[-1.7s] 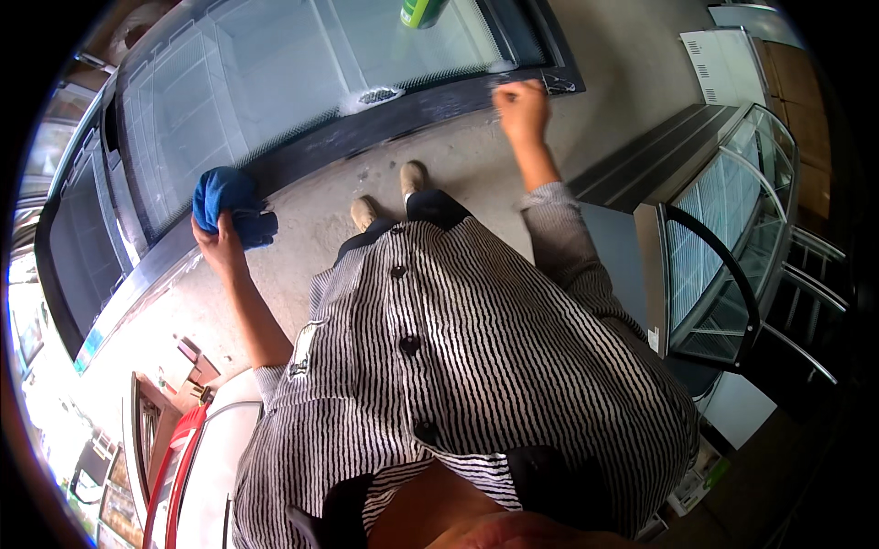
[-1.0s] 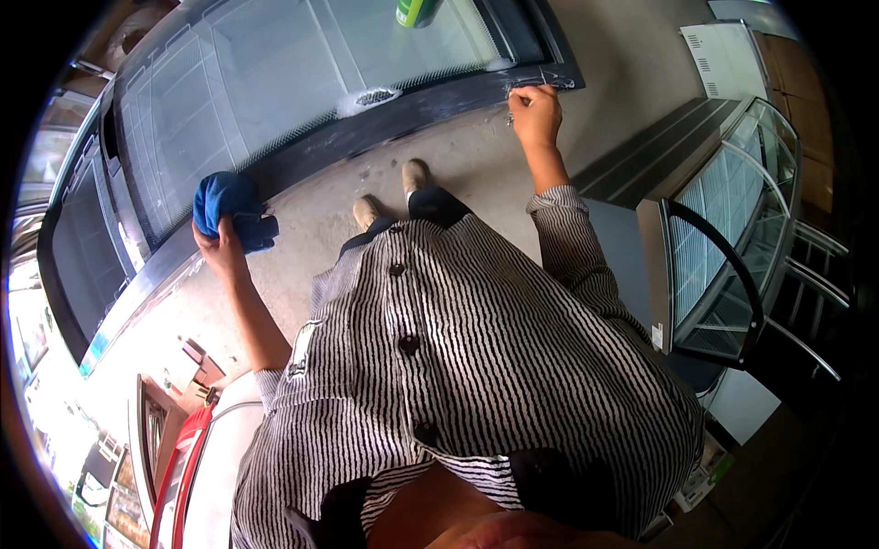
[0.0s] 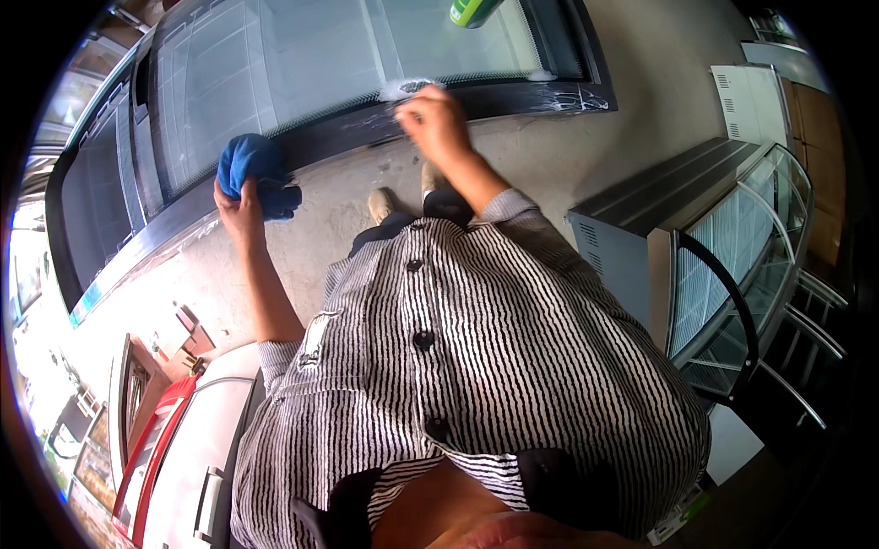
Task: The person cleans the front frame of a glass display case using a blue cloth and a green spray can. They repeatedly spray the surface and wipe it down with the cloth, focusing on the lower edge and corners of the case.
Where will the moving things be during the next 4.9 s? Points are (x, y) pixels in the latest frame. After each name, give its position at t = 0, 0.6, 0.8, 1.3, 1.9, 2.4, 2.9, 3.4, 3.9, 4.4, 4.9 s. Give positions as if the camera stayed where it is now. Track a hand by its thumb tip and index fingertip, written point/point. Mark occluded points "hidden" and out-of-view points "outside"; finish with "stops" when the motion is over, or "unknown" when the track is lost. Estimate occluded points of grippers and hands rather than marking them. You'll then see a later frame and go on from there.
blue cloth: (257, 172) (261, 171) (262, 166) (224, 177) (380, 108) (532, 105) (440, 176) (394, 178) (383, 183) (410, 165) (431, 100)
steel wool scrubber: (401, 110) (451, 95) (357, 132) (367, 124) (570, 96) (586, 104) (506, 90) (524, 87) (589, 100) (559, 93) (609, 106)
left hand: (248, 175)/(225, 168) (250, 176)/(227, 170) (248, 172)/(226, 165) (230, 192)/(202, 188) (393, 130)/(363, 112) (537, 122)/(528, 91) (432, 183)/(412, 162) (370, 181)/(363, 161) (329, 189)/(358, 164) (390, 154)/(378, 142) (445, 105)/(422, 88)
right hand: (409, 112)/(411, 108) (441, 99)/(442, 97) (374, 131)/(376, 127) (383, 128)/(383, 124) (574, 91)/(571, 85) (589, 97)/(584, 92) (521, 93)/(521, 84) (539, 90)/(537, 86) (591, 101)/(592, 98) (572, 87)/(570, 84) (611, 110)/(612, 104)

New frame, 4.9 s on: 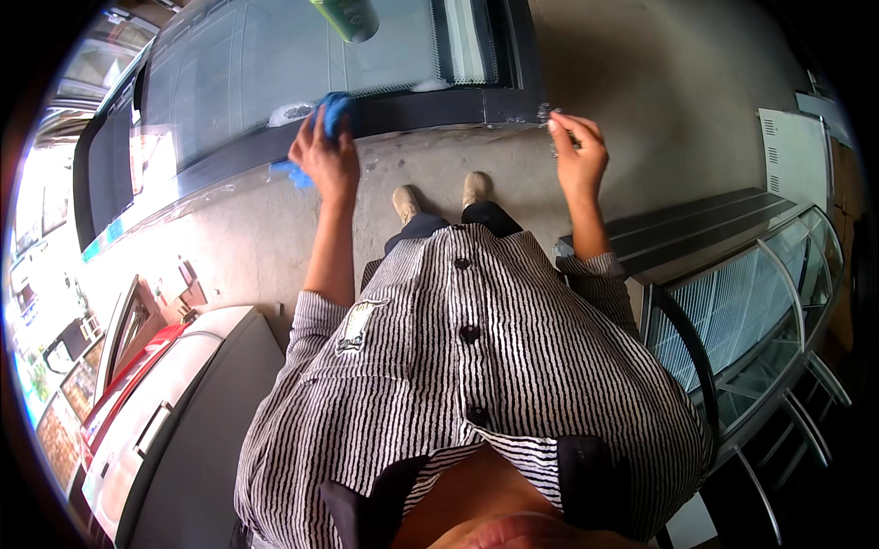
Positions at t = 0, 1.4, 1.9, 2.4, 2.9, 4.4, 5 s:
blue cloth: (331, 118) (446, 163) (346, 116) (463, 90) (527, 120) (457, 133) (232, 145)
steel wool scrubber: (548, 118) (592, 143) (582, 137) (598, 148) (613, 167) (580, 158) (580, 165)
left hand: (346, 122)/(324, 106) (435, 173)/(461, 150) (320, 116)/(313, 85) (458, 111)/(456, 74) (517, 148)/(532, 146) (461, 147)/(429, 118) (238, 128)/(212, 124)
right hand: (552, 122)/(554, 114) (597, 140)/(600, 133) (590, 135)/(593, 126) (604, 146)/(608, 140) (619, 165)/(623, 158) (586, 154)/(587, 144) (586, 163)/(588, 153)

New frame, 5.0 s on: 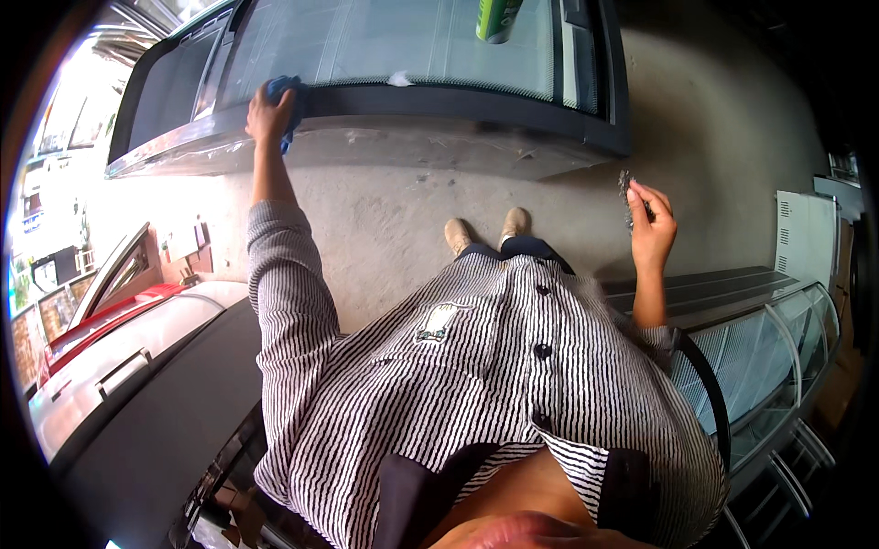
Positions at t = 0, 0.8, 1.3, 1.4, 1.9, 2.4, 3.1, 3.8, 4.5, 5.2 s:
blue cloth: (287, 104) (387, 79) (608, 140) (644, 187) (516, 144) (642, 183) (554, 199) (446, 223) (454, 32) (736, 333)
green spray can: (497, 18) (497, 18) (497, 18) (497, 18) (497, 18) (497, 18) (497, 18) (497, 18) outside (775, 315)
steel wool scrubber: (625, 195) (667, 240) (676, 233) (678, 234) (679, 243) (679, 222) (610, 218) (631, 162) (642, 343) (704, 516)
left hand: (299, 89)/(274, 78) (409, 82)/(388, 59) (608, 171)/(623, 146) (628, 203)/(649, 181) (520, 135)/(490, 131) (644, 187)/(639, 160) (548, 187)/(535, 171) (408, 156)/(439, 143) outside (774, 344)/(778, 312)
right hand: (631, 194)/(634, 185) (672, 237)/(675, 230) (681, 230)/(681, 221) (684, 231)/(683, 223) (686, 239)/(683, 230) (690, 223)/(684, 218) (613, 221)/(612, 215) (636, 165)/(634, 159) (647, 347)/(647, 339) (701, 519)/(703, 522)

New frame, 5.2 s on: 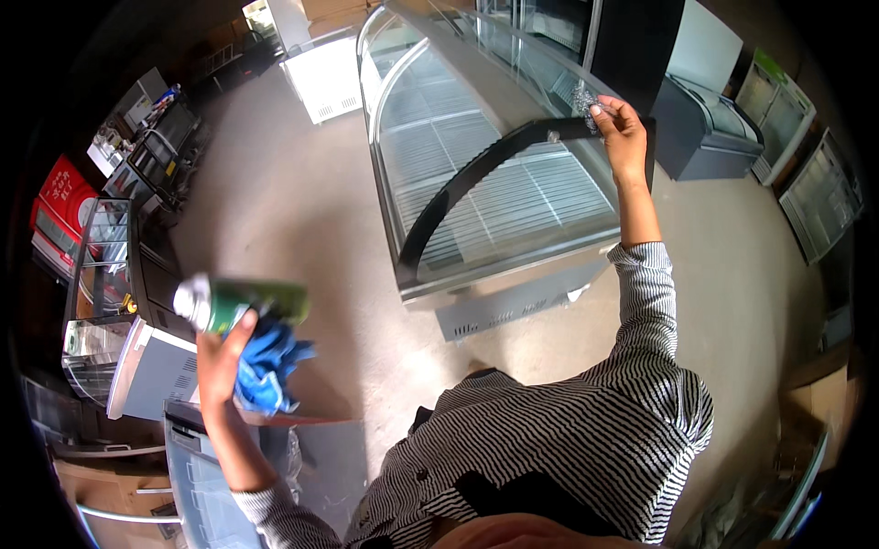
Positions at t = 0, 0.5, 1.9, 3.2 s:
blue cloth: (271, 368) (517, 86) (343, 450) outside
green spray can: (244, 305) (567, 37) (556, 91) hidden
left hand: (245, 318)/(239, 304) (574, 56)/(548, 44) (337, 491)/(332, 484) (383, 520)/(392, 514)
right hand: (591, 110)/(594, 100) (588, 97)/(588, 87) (315, 390)/(309, 395) outside

